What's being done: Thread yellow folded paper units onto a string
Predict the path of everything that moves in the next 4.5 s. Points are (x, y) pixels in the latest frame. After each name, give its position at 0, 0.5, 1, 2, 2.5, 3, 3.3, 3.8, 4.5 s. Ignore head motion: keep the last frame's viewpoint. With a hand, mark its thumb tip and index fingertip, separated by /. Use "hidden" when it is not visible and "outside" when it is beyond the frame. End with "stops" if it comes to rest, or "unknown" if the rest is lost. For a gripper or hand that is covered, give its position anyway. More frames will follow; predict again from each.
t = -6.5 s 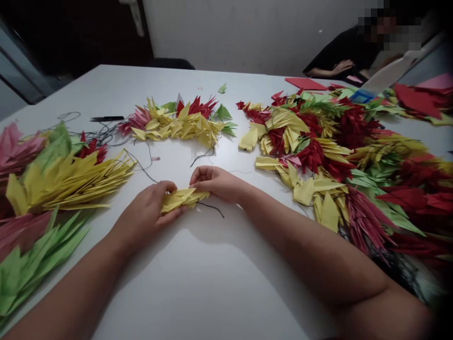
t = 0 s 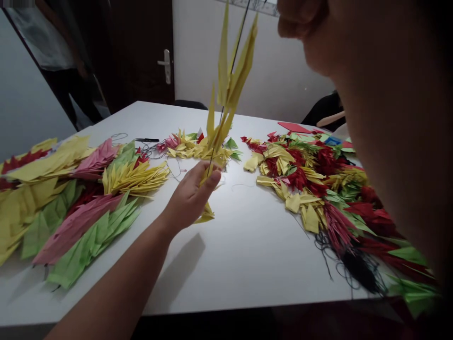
yellow folded paper units on black string: (221, 132) (226, 140) (224, 147) (211, 195) (217, 199) (222, 202) (225, 203) (223, 210) (221, 216)
left hand: (218, 169)/(217, 176) (205, 175)/(211, 182) (203, 174)/(207, 179) (203, 197)/(196, 181) (209, 213)/(203, 211) (206, 216)/(208, 211) (207, 215)/(211, 205) (203, 217)/(208, 222) (204, 219)/(208, 222)

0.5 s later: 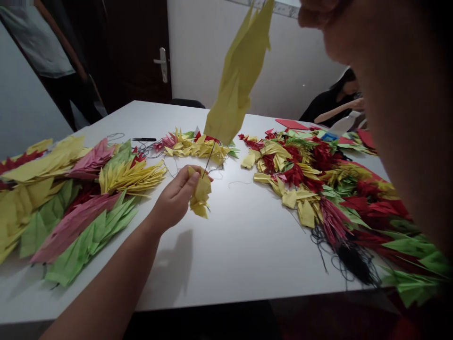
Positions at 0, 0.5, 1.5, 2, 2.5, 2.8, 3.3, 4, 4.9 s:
yellow folded paper units on black string: (219, 137) (217, 144) (206, 192) (212, 196) (217, 199) (219, 199) (218, 207) (216, 213) (212, 204)
left hand: (199, 172)/(205, 179) (197, 170)/(201, 176) (197, 194)/(191, 179) (205, 210)/(199, 208) (202, 212)/(204, 208) (203, 212)/(206, 201) (198, 214)/(204, 218) (200, 216)/(204, 219) (204, 214)/(204, 220)

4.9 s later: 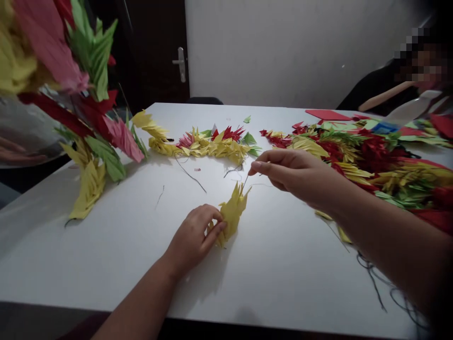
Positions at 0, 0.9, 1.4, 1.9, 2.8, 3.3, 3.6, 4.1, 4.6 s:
yellow folded paper units on black string: (230, 212) (220, 234) (222, 226) (224, 229) (246, 228) (252, 234) (257, 235) (249, 246) (250, 254)
left hand: (221, 222)/(221, 228) (213, 230)/(207, 240) (213, 233)/(204, 218) (195, 252)/(198, 223) (206, 235)/(211, 226) (229, 244)/(224, 222) (215, 237)/(220, 228) (223, 242)/(230, 232) (240, 261)/(247, 234)
right hand: (246, 163)/(249, 176) (297, 149)/(290, 153) (289, 191)/(279, 193) (264, 225)/(257, 198) (272, 227)/(276, 232) (274, 237)/(280, 237) (278, 234)/(279, 235) (256, 243)/(261, 246) (251, 251)/(253, 252)

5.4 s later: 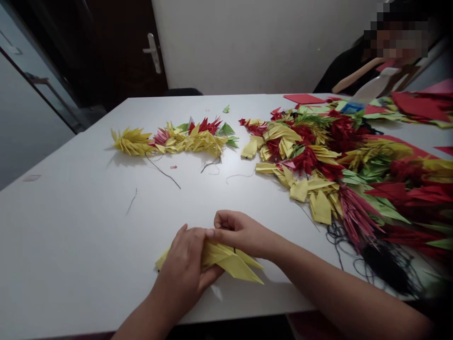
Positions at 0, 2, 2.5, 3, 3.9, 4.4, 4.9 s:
yellow folded paper units on black string: (214, 256) (206, 189) (242, 171) (231, 192) (194, 236) (199, 253) (200, 257)
left hand: (214, 257)/(215, 238) (213, 221)/(191, 182) (230, 218)/(196, 181) (225, 218)/(220, 197) (189, 239)/(196, 216) (183, 234)/(190, 228) (186, 231)/(189, 228)

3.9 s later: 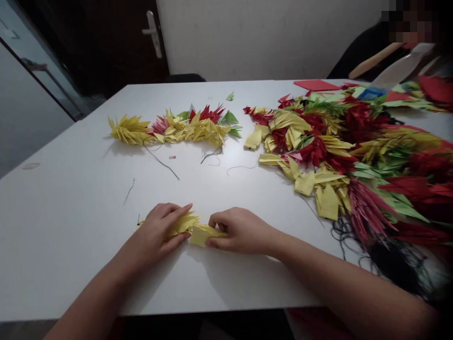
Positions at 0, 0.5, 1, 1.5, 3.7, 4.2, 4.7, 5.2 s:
yellow folded paper units on black string: (191, 228) (195, 245) (196, 249) (199, 235) (165, 212) (209, 197) (200, 218) (197, 223)
left hand: (186, 230)/(194, 207) (180, 225)/(187, 219) (183, 222)/(186, 220) (181, 239)/(196, 220) (143, 248)/(155, 196) (216, 229)/(208, 196) (193, 232)/(192, 213) (173, 241)/(170, 211)
right hand: (207, 244)/(211, 235) (206, 255)/(217, 254) (203, 251)/(216, 251) (207, 233)/(217, 237) unknown

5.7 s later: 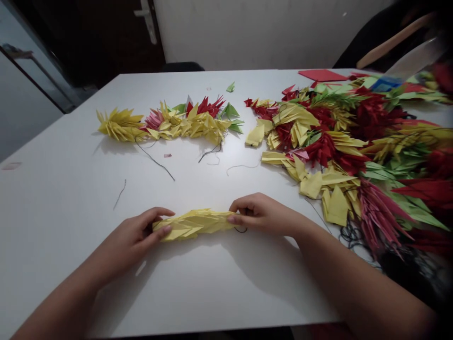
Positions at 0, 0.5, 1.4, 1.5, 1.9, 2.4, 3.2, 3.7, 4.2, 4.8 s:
yellow folded paper units on black string: (196, 224) (201, 215) (205, 214) (204, 214) (189, 216) (109, 263) outside outside outside outside
left hand: (171, 224)/(172, 218) (184, 217)/(184, 204) (212, 223)/(213, 205) (212, 223)/(213, 204) (215, 221)/(211, 208) (152, 250)/(153, 232) outside outside outside (15, 195)/(13, 193)
right hand: (226, 219)/(232, 226) (224, 210)/(230, 222) (235, 230)/(228, 216) (234, 219)/(228, 216) (235, 211)/(229, 198) (204, 111)/(218, 110) (253, 189)/(254, 184) unknown

